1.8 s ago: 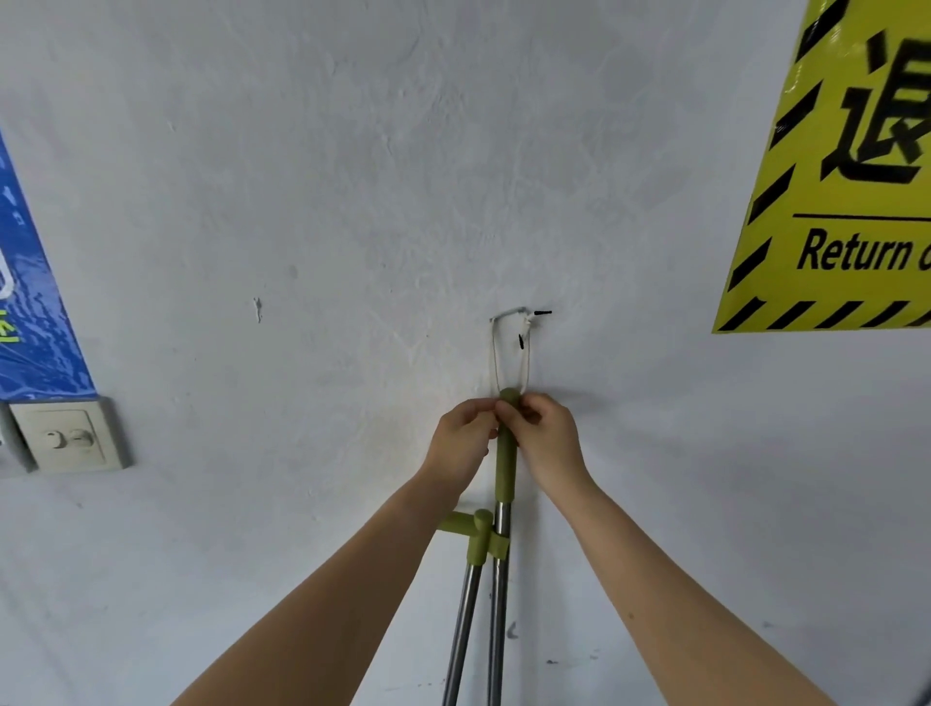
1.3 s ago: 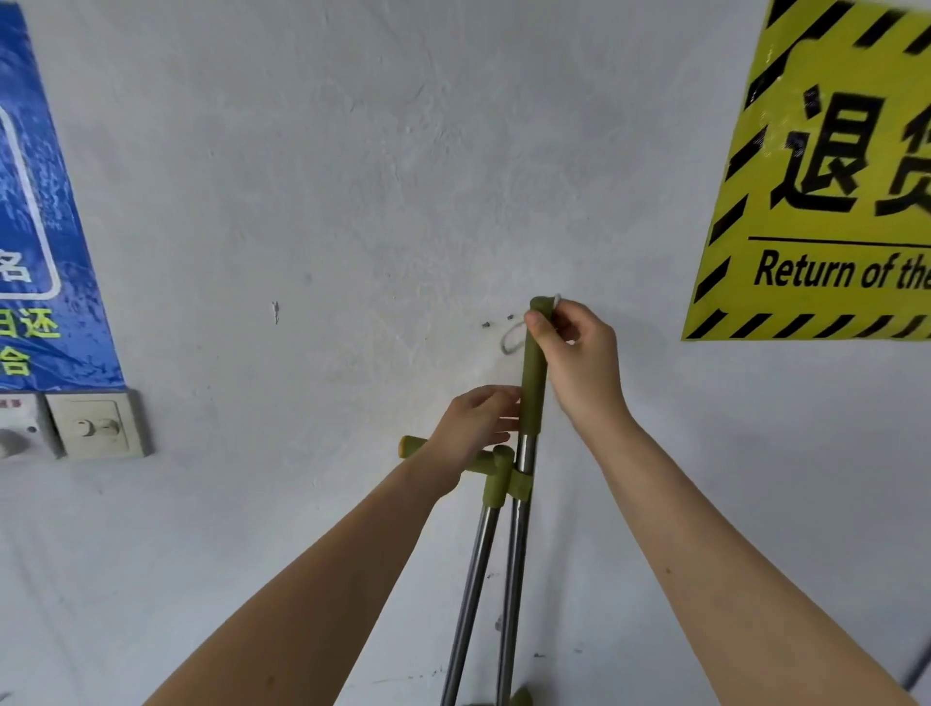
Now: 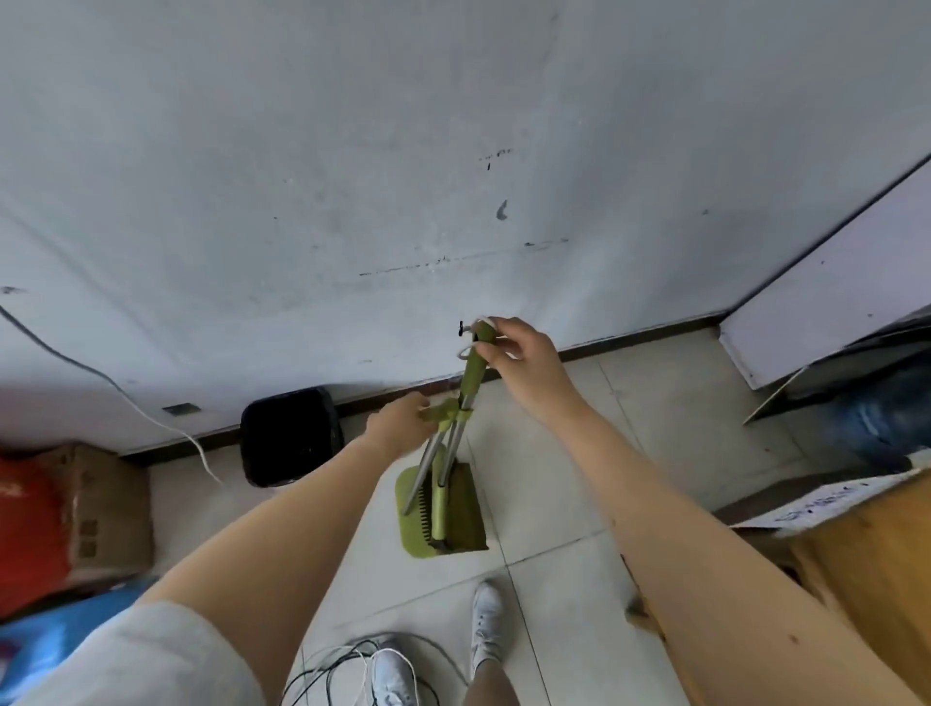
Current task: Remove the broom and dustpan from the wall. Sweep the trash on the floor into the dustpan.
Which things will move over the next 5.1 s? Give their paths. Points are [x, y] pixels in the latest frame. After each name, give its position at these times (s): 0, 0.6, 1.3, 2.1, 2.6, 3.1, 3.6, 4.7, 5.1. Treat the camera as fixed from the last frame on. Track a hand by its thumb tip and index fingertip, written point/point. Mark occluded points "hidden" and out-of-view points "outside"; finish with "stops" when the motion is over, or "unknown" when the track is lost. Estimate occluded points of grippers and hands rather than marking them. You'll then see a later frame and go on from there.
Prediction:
green broom with metal pole: [454, 437] [463, 458] [583, 431] [661, 503] outside outside outside outside hidden
green long-handled dustpan: [429, 502] [448, 517] [486, 465] [527, 480] [579, 663] outside outside outside outside
left hand: [438, 421]/[429, 411] [461, 442]/[439, 446] [502, 417]/[483, 418] [623, 467]/[591, 450] outside outside outside unknown
right hand: [480, 347]/[472, 332] [456, 385]/[462, 379] [584, 370]/[595, 364] [760, 435]/[769, 443] outside outside unknown

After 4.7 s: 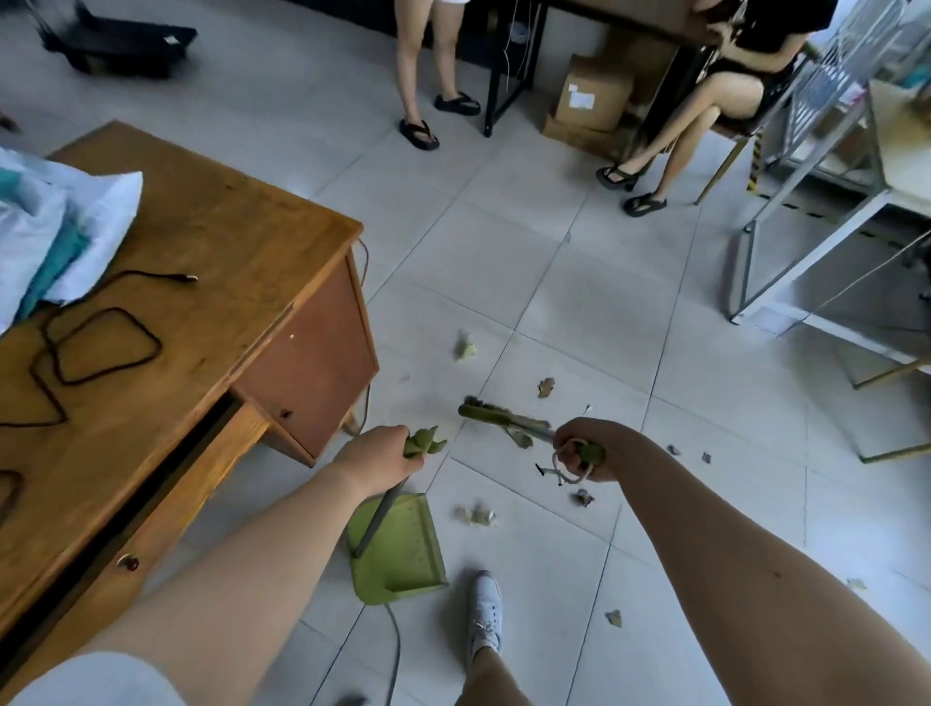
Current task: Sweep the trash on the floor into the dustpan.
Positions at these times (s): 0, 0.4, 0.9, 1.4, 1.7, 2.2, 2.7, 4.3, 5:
green broom with metal pole: [531, 428] [533, 310] [486, 271] [507, 310] [546, 372] [598, 495] [583, 517] [768, 463] [683, 342]
green long-handled dustpan: [393, 542] [441, 408] [441, 301] [423, 315] [441, 365] [509, 471] [467, 586] [669, 516] [626, 408]
crumpled pale wrapper: [465, 349] [465, 349] [465, 349] [466, 296] [497, 359] [546, 475] [591, 498] stops
long cardboard strip: [518, 435] [518, 435] [518, 435] [518, 435] [518, 435] [557, 480] [574, 528] [741, 483] [612, 500]
dark crumpled scrap: [582, 498] [582, 498] [582, 498] [582, 498] [582, 498] [582, 498] [582, 498] [752, 500] [603, 526]
left hand: [423, 452]/[401, 456] [458, 350]/[439, 353] [436, 269]/[424, 274] [435, 278]/[424, 281] [445, 318]/[433, 320] [502, 428]/[483, 418] [446, 497]/[427, 486] [649, 444]/[629, 433] [626, 366]/[614, 355]
right hand: [560, 449]/[563, 440] [553, 333]/[554, 322] [503, 287]/[496, 284] [538, 336]/[534, 338] [586, 403]/[586, 408] [640, 533]/[640, 546] [633, 555]/[637, 572] [829, 445]/[833, 448] [715, 365]/[722, 373]

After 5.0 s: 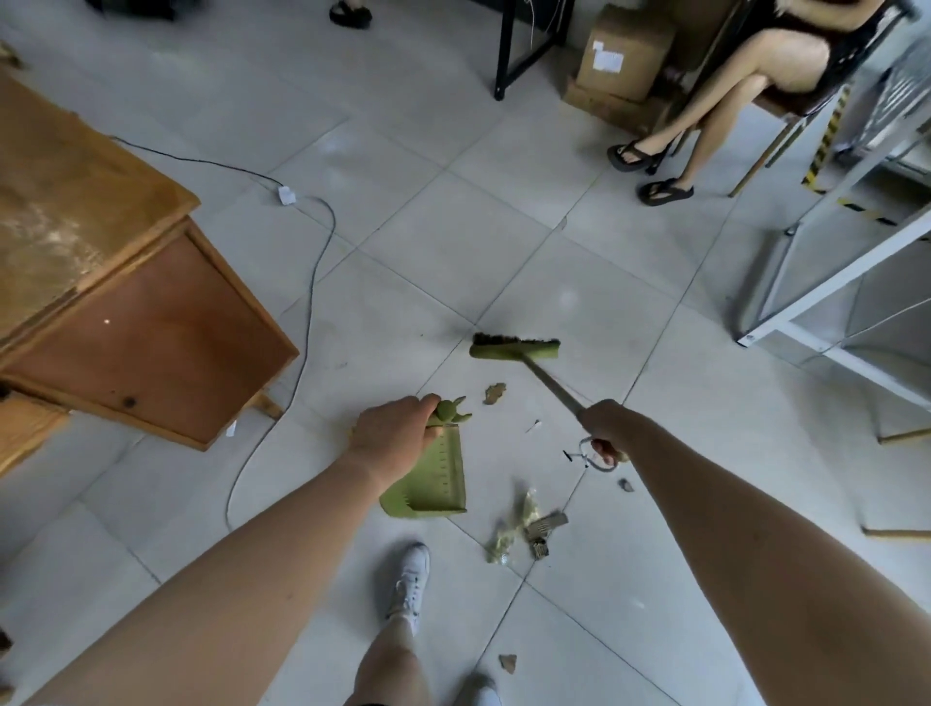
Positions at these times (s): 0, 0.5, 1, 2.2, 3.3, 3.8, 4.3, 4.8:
green broom with metal pole: [556, 389] [532, 397] [605, 570] outside [815, 656] outside outside outside
green long-handled dustpan: [428, 475] [437, 418] [459, 524] outside [592, 674] outside outside outside
ragged brown cardboard scrap: [495, 393] [485, 368] hidden hidden hidden hidden hidden hidden
long cardboard strip: [547, 524] [547, 524] [547, 524] [547, 524] [547, 524] outside hidden hidden
dark crumpled scrap: [538, 549] [538, 549] [538, 549] [538, 549] [538, 549] outside hidden hidden
left hand: [440, 419]/[436, 401] [447, 373]/[440, 365] [475, 467]/[468, 449] [540, 620]/[524, 580] [576, 597]/[554, 565] [495, 652]/[482, 605] outside/[434, 652] outside/[540, 704]
right hand: [593, 424]/[592, 439] [577, 433]/[571, 439] [651, 649]/[653, 668] outside outside outside outside outside

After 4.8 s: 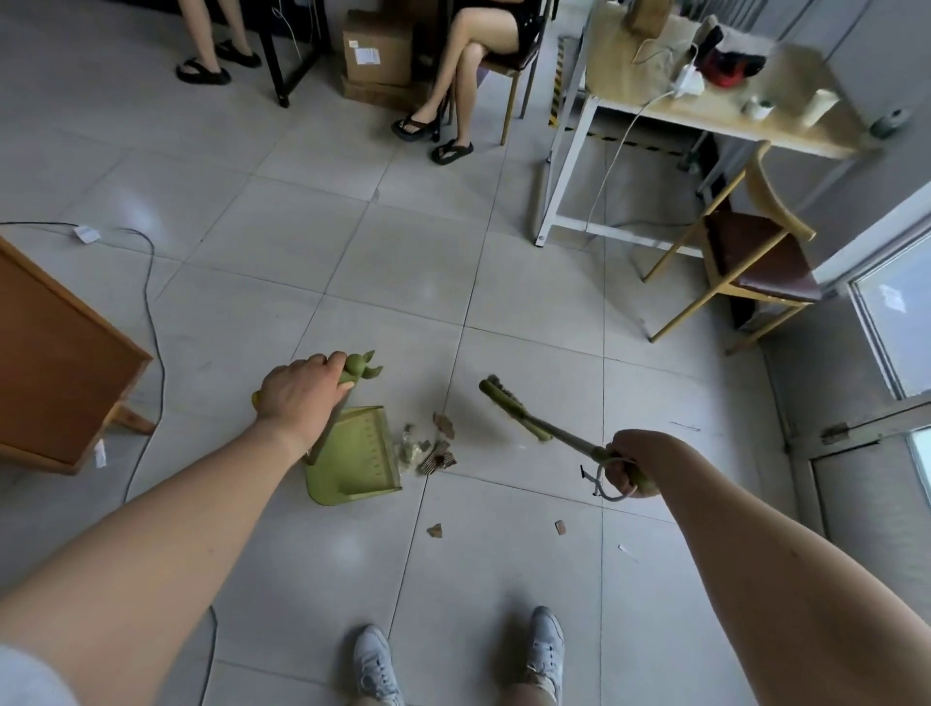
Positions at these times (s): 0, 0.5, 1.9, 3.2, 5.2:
green broom with metal pole: [560, 434] [709, 427] [638, 447] [708, 624] [441, 676]
green long-handled dustpan: [351, 454] [537, 449] [591, 453] [515, 592] [265, 609]
left hand: [350, 374]/[339, 356] [529, 379]/[509, 366] [586, 410]/[567, 393] [517, 525]/[506, 498] [274, 526]/[264, 508]
right hand: [615, 463]/[611, 466] [768, 455]/[766, 462] [640, 474]/[635, 480] [729, 667]/[720, 676] [451, 599]/[435, 595]

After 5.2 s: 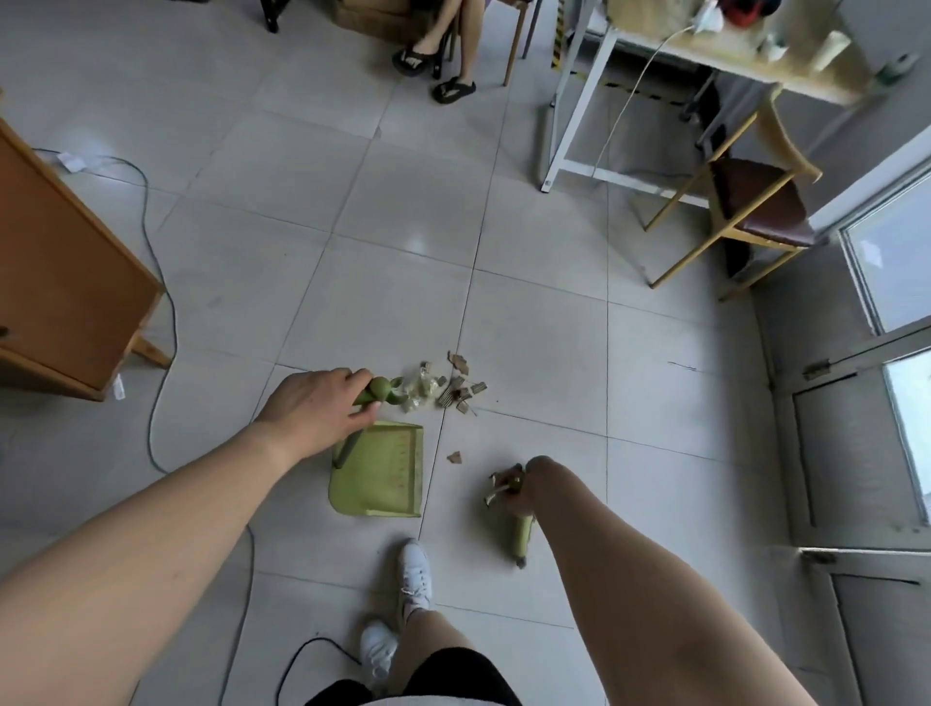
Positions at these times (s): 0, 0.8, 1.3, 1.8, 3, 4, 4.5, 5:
green broom with metal pole: [522, 527] [392, 316] [431, 303] [469, 303] [496, 352] [447, 347] [383, 376] [460, 353]
green long-handled dustpan: [375, 466] [287, 342] [255, 288] [333, 314] [360, 428] [315, 442] [293, 470] [355, 468]
left hand: [379, 395]/[363, 384] [288, 279]/[274, 272] [287, 237]/[275, 231] [309, 268]/[289, 266] [331, 377]/[310, 382] [280, 390]/[258, 392] [268, 418]/[243, 422] [323, 411]/[298, 420]
right hand: [524, 470]/[513, 464] [416, 279]/[413, 262] [479, 270]/[466, 256] [481, 327]/[468, 325] [522, 365]/[510, 369] [460, 373]/[455, 382] [421, 385]/[429, 387] [505, 342]/[514, 341]

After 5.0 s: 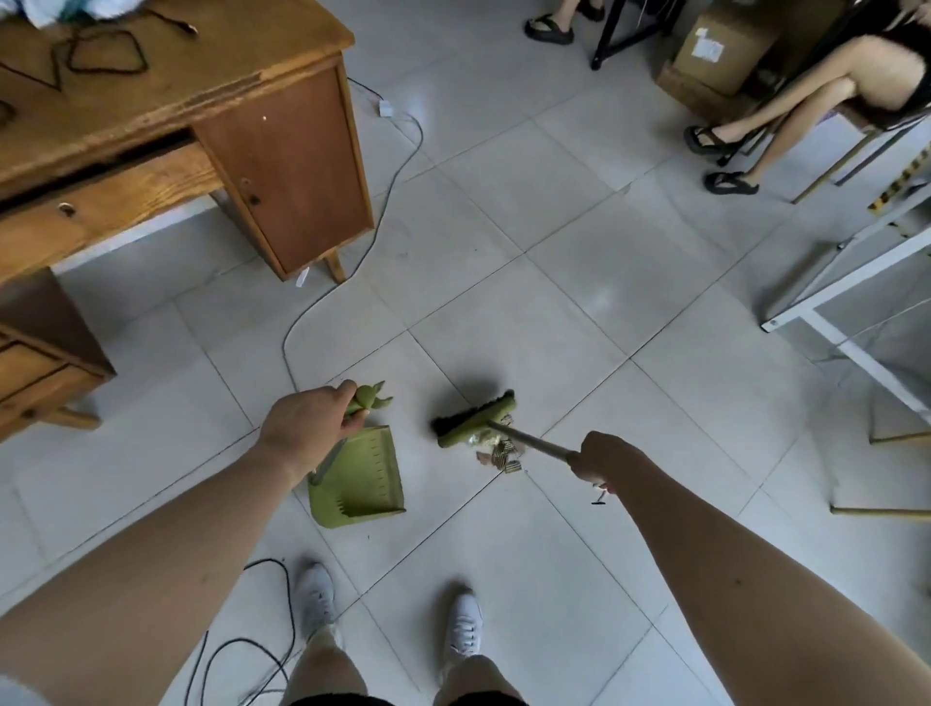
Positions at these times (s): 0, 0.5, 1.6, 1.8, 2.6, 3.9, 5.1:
green broom with metal pole: [529, 440] [577, 433] [531, 459] [520, 471] [439, 529] [446, 525] [498, 695]
green long-handled dustpan: [355, 475] [431, 517] [414, 499] [412, 496] [394, 517] [341, 552] outside
left hand: [367, 407]/[345, 400] [404, 454]/[378, 448] [424, 458]/[411, 455] [413, 461]/[397, 458] [389, 475]/[373, 476] [334, 510]/[316, 511] [341, 693]/[323, 688]
right hand: [582, 462]/[591, 469] [613, 456]/[632, 476] [538, 502]/[530, 500] [524, 515]/[516, 521] [452, 580]/[436, 589] [472, 562]/[456, 572] outside

